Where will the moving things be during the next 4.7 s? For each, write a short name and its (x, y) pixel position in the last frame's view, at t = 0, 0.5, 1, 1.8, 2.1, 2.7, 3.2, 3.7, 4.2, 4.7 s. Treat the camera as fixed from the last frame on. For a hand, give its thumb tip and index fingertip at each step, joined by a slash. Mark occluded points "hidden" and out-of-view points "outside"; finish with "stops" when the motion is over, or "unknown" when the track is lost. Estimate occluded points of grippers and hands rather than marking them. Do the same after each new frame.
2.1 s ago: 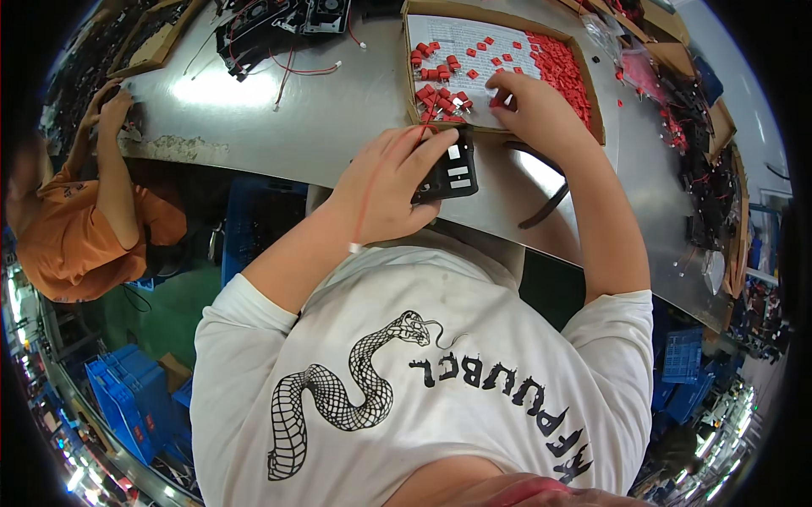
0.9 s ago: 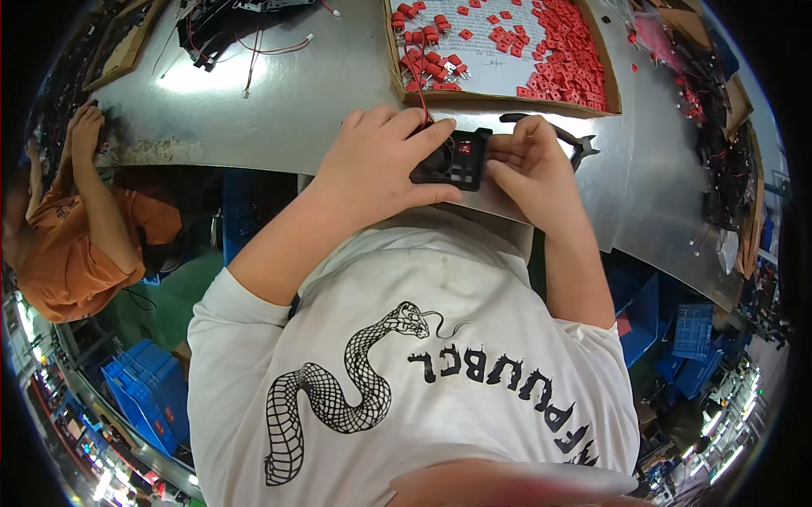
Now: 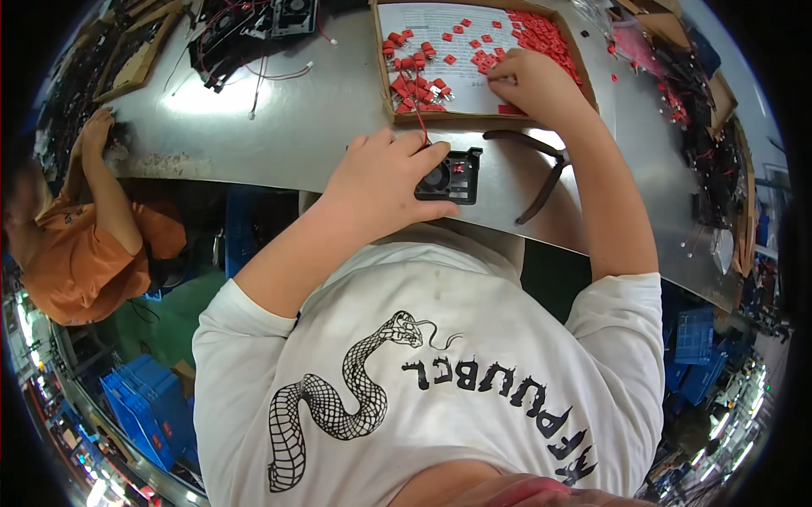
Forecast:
black fan assembly with wires: (416, 172) (418, 175) (412, 177) (434, 177) (435, 178) (433, 177) (434, 180) (432, 180) (440, 188) (440, 187)
dark-handled pliers: (553, 162) (553, 162) (553, 162) (546, 158) (523, 155) (572, 169) (536, 177) (542, 181) (541, 182) (522, 184)
small red square plate: (492, 76) (469, 167) (454, 169) (478, 173) (478, 173) (476, 174) (478, 175) (477, 178) (485, 189) (484, 188)
left hand: (446, 208)/(439, 148) (446, 211)/(442, 154) (440, 213)/(434, 152) (457, 215)/(458, 161) (459, 214)/(460, 159) (459, 217)/(455, 161) (460, 217)/(457, 157) (458, 219)/(459, 162) (461, 227)/(465, 172) (464, 231)/(467, 171)
right hand: (497, 82)/(499, 73) (478, 173)/(475, 159) (509, 217)/(508, 138) (661, 151)/(526, 142) (622, 155)/(505, 136) (677, 197)/(561, 140) (646, 217)/(559, 123) (614, 209)/(512, 173) (656, 220)/(544, 129) (612, 247)/(510, 138)

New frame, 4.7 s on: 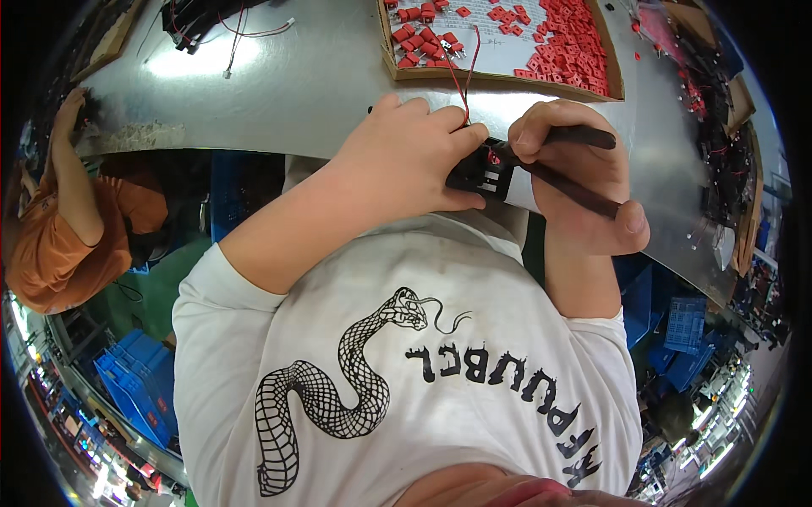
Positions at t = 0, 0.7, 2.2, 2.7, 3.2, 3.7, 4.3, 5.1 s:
black fan assembly with wires: (444, 152) (449, 161) (448, 158) (453, 152) (450, 156) (447, 153) outside outside
dark-handled pliers: (548, 161) (573, 174) (568, 161) (568, 208) (566, 210) (570, 159) (561, 147) (561, 147)
bunch of black fan assemblies: hidden hidden hidden hidden hidden hidden (735, 155) (702, 145)
right hand: (644, 249)/(537, 105) (674, 218)/(547, 140) (683, 206)/(615, 97) (631, 324)/(609, 191) (632, 326)/(615, 192) (684, 207)/(622, 125) (608, 118)/(634, 88) (682, 138)/(704, 133)

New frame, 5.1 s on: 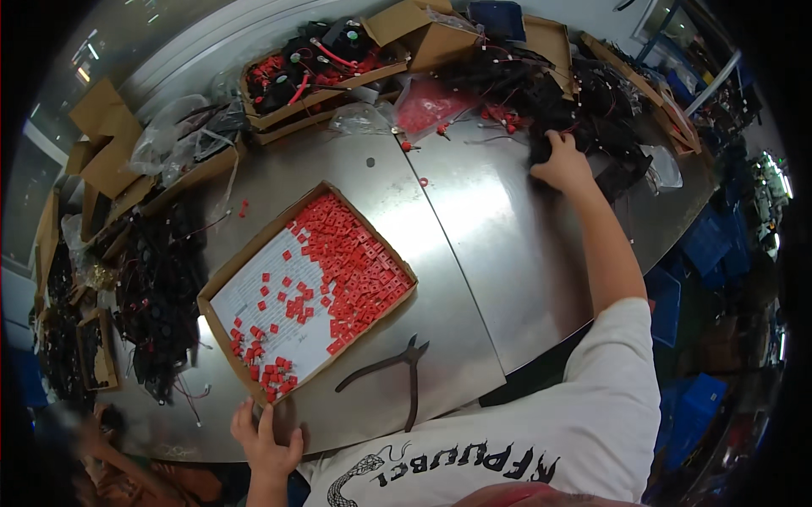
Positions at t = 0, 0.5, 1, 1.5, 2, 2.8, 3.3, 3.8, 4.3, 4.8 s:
black fan assembly with wires: hidden hidden hidden (506, 103) (493, 110) (483, 119) (355, 313) (346, 481) (353, 491) (325, 476)
bunch of black fan assemblies: (553, 155) (486, 235) stops
black fan assembly with wires: (488, 76) (478, 66) (492, 81) (456, 136) (456, 136) (456, 136) hidden hidden hidden hidden
black fan assembly with wires: hidden hidden (437, 119) (430, 175) (430, 175) (430, 175) hidden hidden hidden hidden
left hand: (293, 433)/(266, 406) (289, 442)/(262, 412) (291, 439)/(262, 411) (293, 434)/(266, 406) (295, 429)/(272, 403) (296, 423)/(272, 400) (332, 444)/(307, 436) (349, 482)/(342, 449) (353, 493)/(359, 475) (335, 477)/(309, 450)
right hand: (536, 168)/(550, 130) (494, 68)/(509, 46) (493, 118)/(498, 88) (516, 170)/(522, 149) (509, 129)/(509, 110) (505, 135)/(504, 104) (424, 330)/(396, 268) (391, 455)/(369, 449) (321, 442)/(320, 435) (308, 348)/(280, 347)

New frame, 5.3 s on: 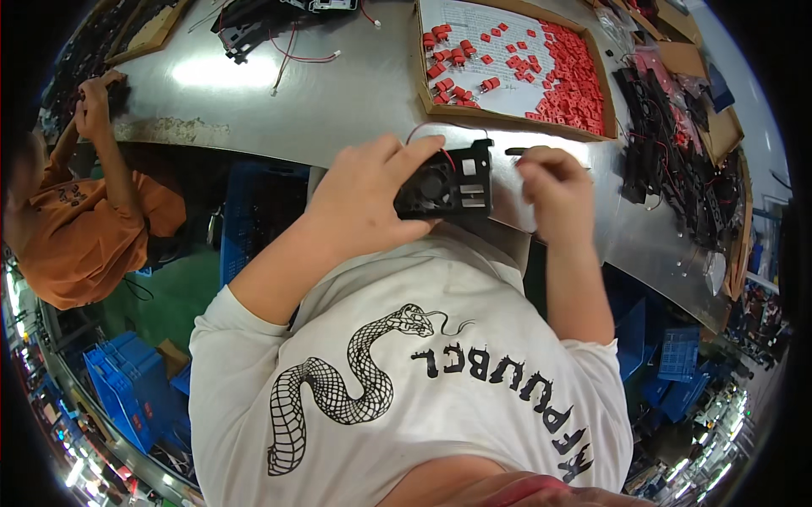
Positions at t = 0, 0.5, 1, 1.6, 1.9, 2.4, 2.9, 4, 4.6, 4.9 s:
black fan assembly with wires: (419, 185) (426, 181) (424, 179) (431, 180) (431, 176) (428, 176) (431, 175) (451, 184) (459, 183) (453, 179)
dark-handled pliers: (558, 171) (558, 171) (558, 171) (558, 171) (558, 171) (558, 171) (558, 171) (584, 182) (616, 198) (630, 202)
red connector with metal pins: (462, 131) (466, 178) (463, 174) (471, 173) (472, 172) (469, 170) hidden hidden hidden hidden
small red square plate: hidden hidden hidden hidden (531, 75) (536, 84) (477, 170) (494, 184) stops
left hand: (414, 220)/(434, 143) (409, 208)/(442, 150) (446, 218)/(445, 156) (452, 216)/(449, 158) (452, 214)/(448, 157) (453, 213)/(449, 154) (456, 211)/(448, 157) (470, 220)/(472, 166) (468, 219)/(475, 166) (467, 212)/(470, 162)
right hand: (515, 161)/(521, 152) (478, 190)/(489, 180) (487, 191)/(492, 175) (483, 177)/(484, 164) (533, 83)/(529, 70) (530, 96)/(528, 84) (485, 175)/(486, 163) (674, 185)/(589, 151) (676, 238)/(589, 186) (607, 199)/(520, 161)

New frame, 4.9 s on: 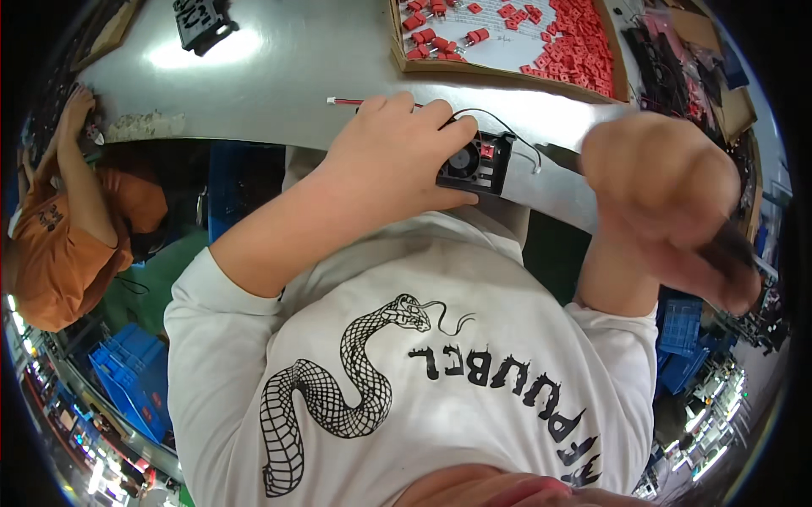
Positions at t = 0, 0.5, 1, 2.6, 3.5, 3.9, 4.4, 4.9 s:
black fan assembly with wires: (439, 152) (436, 169) (433, 161) (435, 165) (444, 168) (433, 162) stops
dark-handled pliers: (660, 203) (574, 172) (558, 172) (592, 194) (623, 212) (575, 169) (599, 195) (570, 173)
small red square plate: (487, 151) (485, 167) (487, 157) (485, 163) (492, 167) (484, 155) (493, 162) (490, 162)
left hand: (457, 188)/(459, 131) (459, 200)/(462, 142) (462, 201)/(459, 137) (456, 202)/(461, 142) (455, 203)/(468, 142) (456, 200)/(466, 142) (461, 209)/(473, 144) (460, 206)/(463, 142)
right hand: (631, 195)/(520, 136) (687, 213)/(564, 141) (677, 242)/(597, 125) (689, 234)/(603, 161) (623, 257)/(556, 190) (656, 253)/(587, 204) (700, 318)/(618, 243) (690, 246)/(606, 124)

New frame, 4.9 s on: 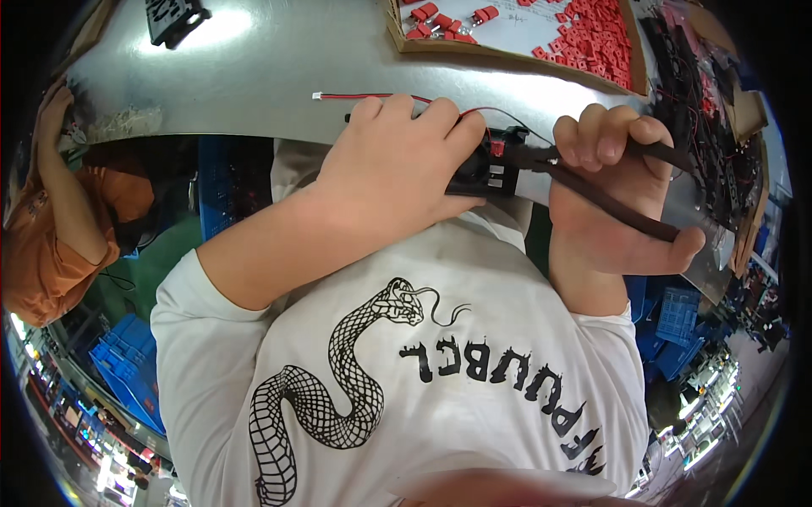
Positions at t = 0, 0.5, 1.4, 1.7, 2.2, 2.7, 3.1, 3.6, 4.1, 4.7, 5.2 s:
dark-handled pliers: (590, 171) (580, 173) (593, 207) (569, 220) (604, 189) (576, 188) (584, 204) (591, 190) (593, 196) (584, 233) (581, 176)
small red square plate: (497, 148) (496, 149) (495, 146) (497, 151) (501, 159) (500, 160) (503, 162) (503, 161) (504, 164) (502, 153) (500, 155)
left hand: (464, 194)/(469, 125) (464, 196)/(470, 126) (461, 192)/(473, 123) (459, 197)/(468, 134) (468, 199)/(477, 132) (468, 201)/(477, 133) (466, 200)/(479, 134) (462, 199)/(483, 136) (464, 200)/(484, 136) (470, 197)/(481, 127) (463, 198)/(484, 133)
right hand: (710, 267)/(639, 125) (699, 285)/(629, 130) (668, 308)/(552, 204) (664, 290)/(529, 247) (720, 307)/(626, 118) (651, 330)/(604, 140) (645, 315)/(565, 191) (686, 293)/(633, 162) (667, 300)/(632, 190) (634, 324)/(625, 242) (697, 256)/(637, 135)

